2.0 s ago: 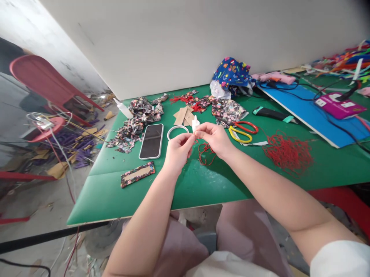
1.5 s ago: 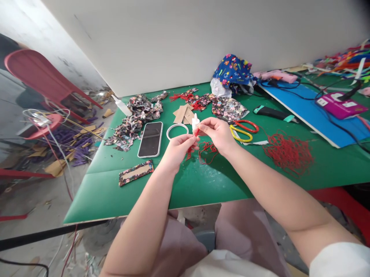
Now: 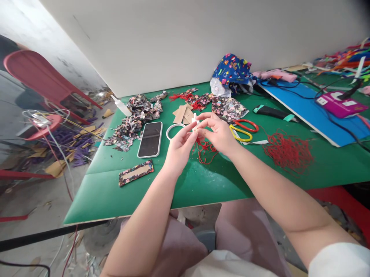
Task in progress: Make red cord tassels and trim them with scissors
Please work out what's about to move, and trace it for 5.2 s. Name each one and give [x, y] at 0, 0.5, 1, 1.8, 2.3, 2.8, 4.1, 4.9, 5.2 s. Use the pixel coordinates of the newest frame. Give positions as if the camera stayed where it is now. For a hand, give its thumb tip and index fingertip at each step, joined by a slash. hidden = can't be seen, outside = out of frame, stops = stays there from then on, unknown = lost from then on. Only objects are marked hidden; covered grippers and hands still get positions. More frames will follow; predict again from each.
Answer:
red cord bundle: [200, 144] [200, 135] [202, 138] [198, 147] stops
left hand: [197, 134]/[198, 122] [201, 138]/[202, 135] [206, 151]/[209, 145] [197, 133]/[202, 129] [195, 133]/[197, 134] [195, 133]/[196, 133] [197, 135]/[197, 135] [195, 136]/[198, 135] [194, 136]/[197, 135]
right hand: [196, 131]/[196, 131] [207, 117]/[208, 119] [206, 119]/[207, 121] [198, 130]/[198, 131] [203, 123]/[197, 119] [202, 125]/[199, 128] [199, 130]/[198, 132] [198, 131]/[196, 131] [204, 124]/[202, 124]

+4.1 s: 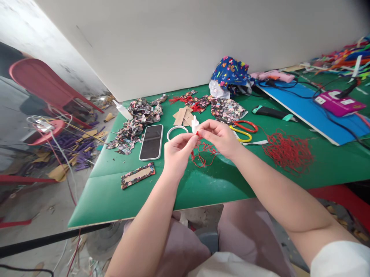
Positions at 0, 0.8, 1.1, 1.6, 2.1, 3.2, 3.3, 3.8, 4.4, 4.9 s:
right hand: [199, 132]/[198, 134] [198, 133]/[196, 133] [204, 126]/[201, 127] [200, 136]/[197, 134] [199, 135]/[199, 135] [201, 134]/[199, 135] [201, 134]/[199, 135] [202, 129]/[197, 129] [197, 138]/[197, 133] [197, 138]/[196, 136]

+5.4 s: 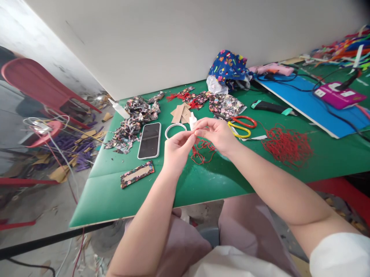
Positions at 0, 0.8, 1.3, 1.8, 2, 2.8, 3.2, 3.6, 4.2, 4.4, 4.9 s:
red cord bundle: [199, 146] [202, 131] [208, 129] [216, 144] [216, 144] [216, 144] hidden hidden hidden hidden hidden
tangled bunch of red cords: hidden hidden hidden [283, 142] [282, 142] [307, 140] [229, 147] [220, 146] [226, 140] [227, 139] [223, 145]
left hand: [197, 135]/[198, 134] [200, 138]/[200, 138] [202, 143]/[202, 141] [224, 172]/[220, 151] [238, 170]/[234, 150] [284, 126]/[279, 123] [215, 143]/[214, 149] [213, 135]/[211, 144] [210, 139]/[210, 143] [208, 137]/[208, 141] [207, 133]/[210, 134]
right hand: [193, 133]/[196, 132] [211, 109]/[212, 110] [225, 99]/[225, 101] unknown

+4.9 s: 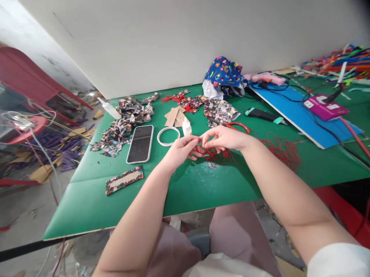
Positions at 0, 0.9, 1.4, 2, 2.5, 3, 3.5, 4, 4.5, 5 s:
tangled bunch of red cords: [215, 154] [216, 151] [215, 151] [211, 153] [210, 155] [210, 155] [209, 151] [209, 151] stops
left hand: [200, 140]/[203, 141] [202, 150]/[204, 145] [204, 144]/[204, 151] [197, 137]/[201, 138] [195, 136]/[196, 136] [193, 134]/[196, 133] [198, 140]/[199, 140] [198, 140]/[199, 141] [197, 141]/[199, 145] [196, 143]/[198, 146]
right hand: [206, 146]/[206, 147] [209, 137]/[208, 136] [206, 137]/[207, 138] [201, 143]/[201, 143] [199, 148]/[199, 148] [200, 150]/[199, 149] [198, 134]/[198, 133] [198, 136]/[197, 135] [197, 138]/[195, 137] [197, 138]/[195, 139]

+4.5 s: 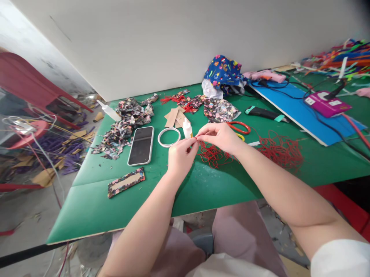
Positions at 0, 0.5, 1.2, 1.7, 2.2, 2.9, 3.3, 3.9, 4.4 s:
left hand: [198, 142]/[199, 145] [196, 143]/[199, 146] [192, 134]/[193, 135] [194, 136]/[194, 135] [195, 137]/[195, 135] [197, 138]/[192, 137] [197, 138]/[192, 138] [198, 140]/[192, 141] [198, 139]/[192, 142]
right hand: [198, 138]/[196, 137] [197, 139]/[196, 140] [210, 119]/[209, 119] [202, 128]/[202, 128] [198, 134]/[198, 134] [196, 137]/[195, 137] [196, 138]/[195, 138] stops

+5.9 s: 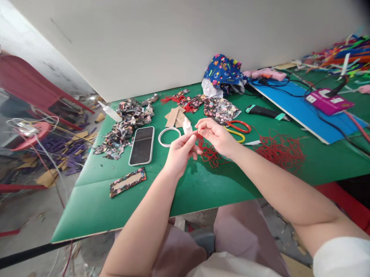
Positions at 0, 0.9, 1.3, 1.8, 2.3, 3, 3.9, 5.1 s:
tangled bunch of red cords: [206, 151] [206, 151] [207, 152] [208, 153] [206, 142] [208, 139] [207, 144] [208, 150]
left hand: [198, 136]/[202, 134] [196, 138]/[198, 139] [198, 139]/[199, 139] [201, 140]/[202, 142] [204, 142]/[206, 145] [205, 146]/[205, 148] [206, 143]/[209, 147] [199, 141]/[203, 143]
right hand: [199, 131]/[199, 135] [196, 140]/[192, 133] [195, 139]/[195, 136] [197, 138]/[199, 137] [210, 118]/[211, 121] [223, 106]/[224, 109] [208, 121]/[209, 122] [202, 127]/[204, 131]

